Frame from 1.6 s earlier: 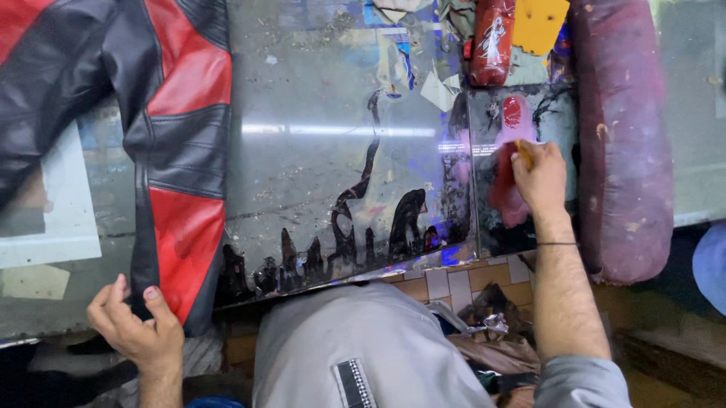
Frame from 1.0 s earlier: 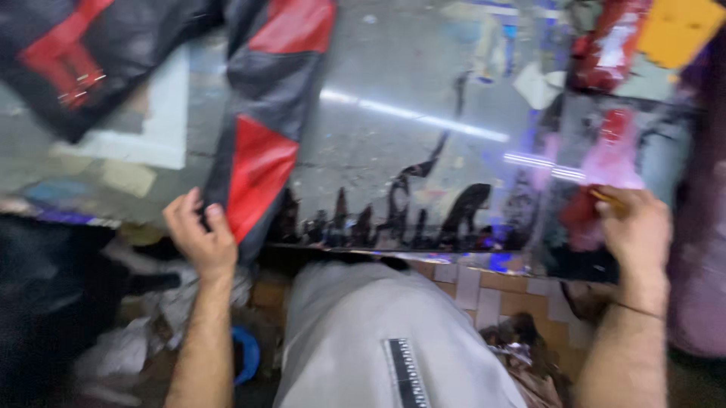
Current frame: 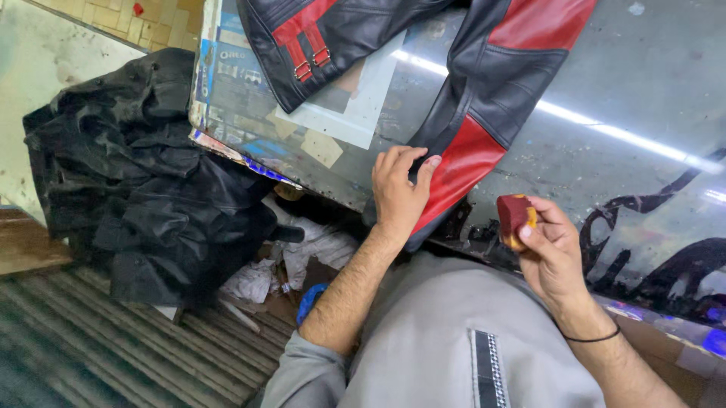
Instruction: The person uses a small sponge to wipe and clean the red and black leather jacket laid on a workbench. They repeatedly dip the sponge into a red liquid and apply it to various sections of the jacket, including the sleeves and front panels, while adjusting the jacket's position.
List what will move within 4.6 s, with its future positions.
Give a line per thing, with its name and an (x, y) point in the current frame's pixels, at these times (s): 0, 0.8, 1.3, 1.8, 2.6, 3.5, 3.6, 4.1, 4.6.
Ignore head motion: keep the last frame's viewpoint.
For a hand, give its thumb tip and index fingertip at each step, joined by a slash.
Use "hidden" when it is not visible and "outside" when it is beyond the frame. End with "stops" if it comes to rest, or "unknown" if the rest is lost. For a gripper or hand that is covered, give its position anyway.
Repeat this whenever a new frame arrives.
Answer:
red and black leather jacket: (501, 85) (500, 93) (498, 101) (502, 103) (501, 97) (504, 98) (506, 96) (517, 99) (515, 92)
small red-stained yellow sponge: (516, 220) (489, 195) (472, 172) (456, 194) (469, 170) (470, 162) (480, 151) (543, 214) (492, 207)
left hand: (434, 161)/(424, 154) (434, 165)/(440, 169) (437, 166)/(445, 172) (438, 165)/(448, 171) (437, 164)/(448, 173) (439, 168)/(450, 173) (439, 168)/(449, 174) (427, 191)/(423, 180) (423, 184)/(424, 186)
right hand: (525, 229)/(521, 200) (486, 207)/(498, 180) (475, 185)/(478, 169) (465, 196)/(463, 182) (474, 181)/(471, 163) (477, 174)/(475, 153) (482, 166)/(481, 144) (533, 223)/(548, 203) (488, 219)/(503, 191)

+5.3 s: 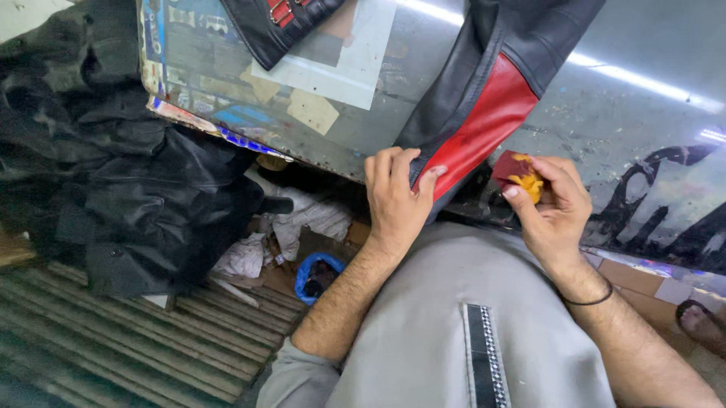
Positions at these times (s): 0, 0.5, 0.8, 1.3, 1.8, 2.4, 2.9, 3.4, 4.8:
red and black leather jacket: (528, 32) (519, 39) (518, 35) (513, 26) outside (450, 12) (444, 8) outside (465, 18)
small red-stained yellow sponge: (517, 177) (517, 174) (520, 176) (536, 185) (600, 200) outside outside outside (458, 180)
left hand: (434, 169)/(416, 149) (434, 169)/(419, 156) (429, 175)/(415, 160) (417, 177)/(407, 168) (395, 167)/(394, 144) (382, 166)/(374, 165) (389, 157)/(377, 152) (411, 151)/(395, 144) (402, 164)/(404, 149)
right hand: (509, 187)/(529, 161) (510, 189)/(533, 163) (513, 191)/(535, 165) (528, 199)/(550, 173) (583, 212)/(617, 184) outside outside outside (456, 198)/(464, 167)

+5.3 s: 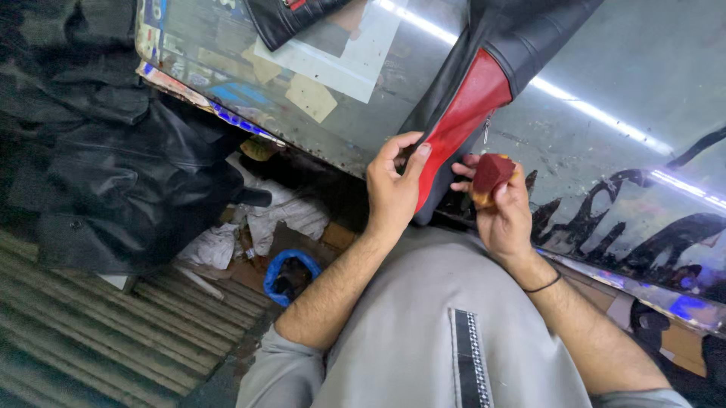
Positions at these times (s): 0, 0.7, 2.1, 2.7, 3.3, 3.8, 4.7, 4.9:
red and black leather jacket: (517, 32) (527, 43) (524, 44) (522, 45) (512, 48) (513, 45) (524, 51) (520, 53)
small red-stained yellow sponge: (492, 179) (447, 169) (446, 179) (454, 162) (452, 174) (446, 171) (464, 166) (487, 138)
left hand: (423, 148)/(421, 137) (425, 160)/(397, 111) (418, 180)/(401, 119) (418, 184)/(403, 121) (413, 188)/(402, 129) (412, 188)/(403, 128) (411, 188)/(394, 128) (410, 187)/(393, 128)
right hand: (507, 187)/(494, 160) (459, 172)/(461, 157) (459, 186)/(453, 168) (459, 176)/(459, 153) (454, 183)/(455, 162) (452, 182)/(453, 162) (466, 170)/(475, 154) (480, 153)/(491, 134)

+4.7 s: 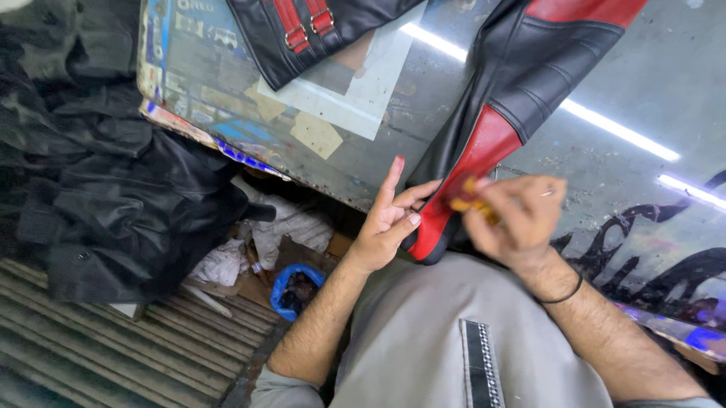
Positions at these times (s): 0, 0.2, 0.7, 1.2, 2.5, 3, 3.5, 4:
small red-stained yellow sponge: (468, 197) (492, 168) (484, 179) (481, 204) (466, 204) (503, 164) (457, 213) (501, 167)
left hand: (417, 217)/(397, 157) (416, 216)/(396, 157) (415, 215)/(394, 157) (418, 210)/(396, 172) stops
right hand: (471, 200)/(478, 186) (485, 182)/(495, 166) (481, 185)/(496, 167) (477, 218)/(484, 196) (475, 204)/(477, 197) (499, 172)/(512, 157) (461, 223)/(463, 205) (497, 176)/(511, 161)

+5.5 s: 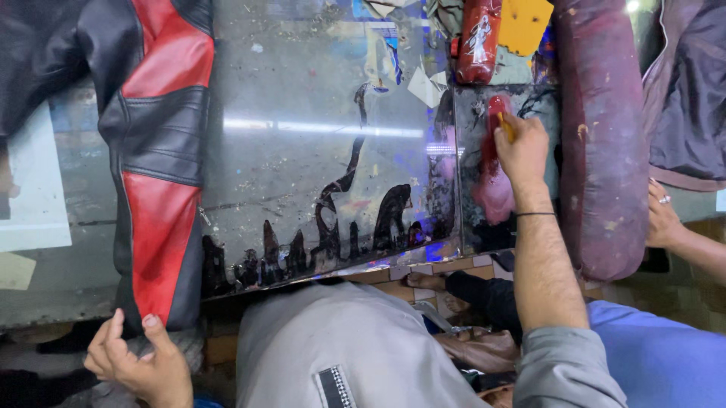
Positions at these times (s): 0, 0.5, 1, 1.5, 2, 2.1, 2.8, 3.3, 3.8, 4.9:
red and black leather jacket: (159, 136) (146, 172) (139, 143) (217, 137) (236, 141) (235, 146) (237, 146) (227, 154) (224, 159) (212, 180)
small red-stained yellow sponge: (504, 127) (463, 168) (424, 204) (351, 250) (292, 286) (290, 284) (269, 296) (267, 295) (271, 292) (278, 290)
left hand: (153, 322)/(128, 320) (209, 269)/(190, 265) (199, 264)/(183, 261) (177, 308)/(163, 302) (206, 306)/(169, 296) (212, 307)/(180, 301) (195, 306)/(182, 299) (221, 312)/(208, 300) (215, 296)/(211, 291) (222, 304)/(217, 281)
right hand: (498, 131)/(506, 115) (464, 171)/(470, 159) (429, 209)/(440, 190) (362, 264)/(357, 233) (305, 295)/(290, 272) (301, 290)/(284, 269) (281, 303)/(263, 278) (280, 304)/(261, 274) (285, 292)/(262, 270) (294, 294)/(279, 262)

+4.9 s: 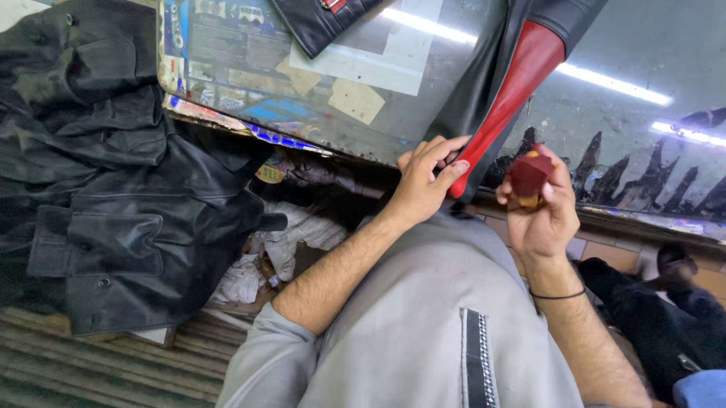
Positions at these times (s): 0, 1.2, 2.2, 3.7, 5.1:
red and black leather jacket: (531, 20) (524, 56) (536, 57) (553, 37) (539, 67)
small red-stained yellow sponge: (529, 178) (493, 149) (494, 163) (531, 193) (521, 196)
left hand: (465, 168)/(469, 143) (459, 182)/(475, 139) (466, 182)/(478, 140) (465, 208)/(441, 174) (467, 191)/(458, 175)
right hand: (552, 188)/(540, 150) (511, 157)/(501, 143) (508, 172)/(501, 156) (542, 212)/(540, 178) (535, 213)/(533, 178)

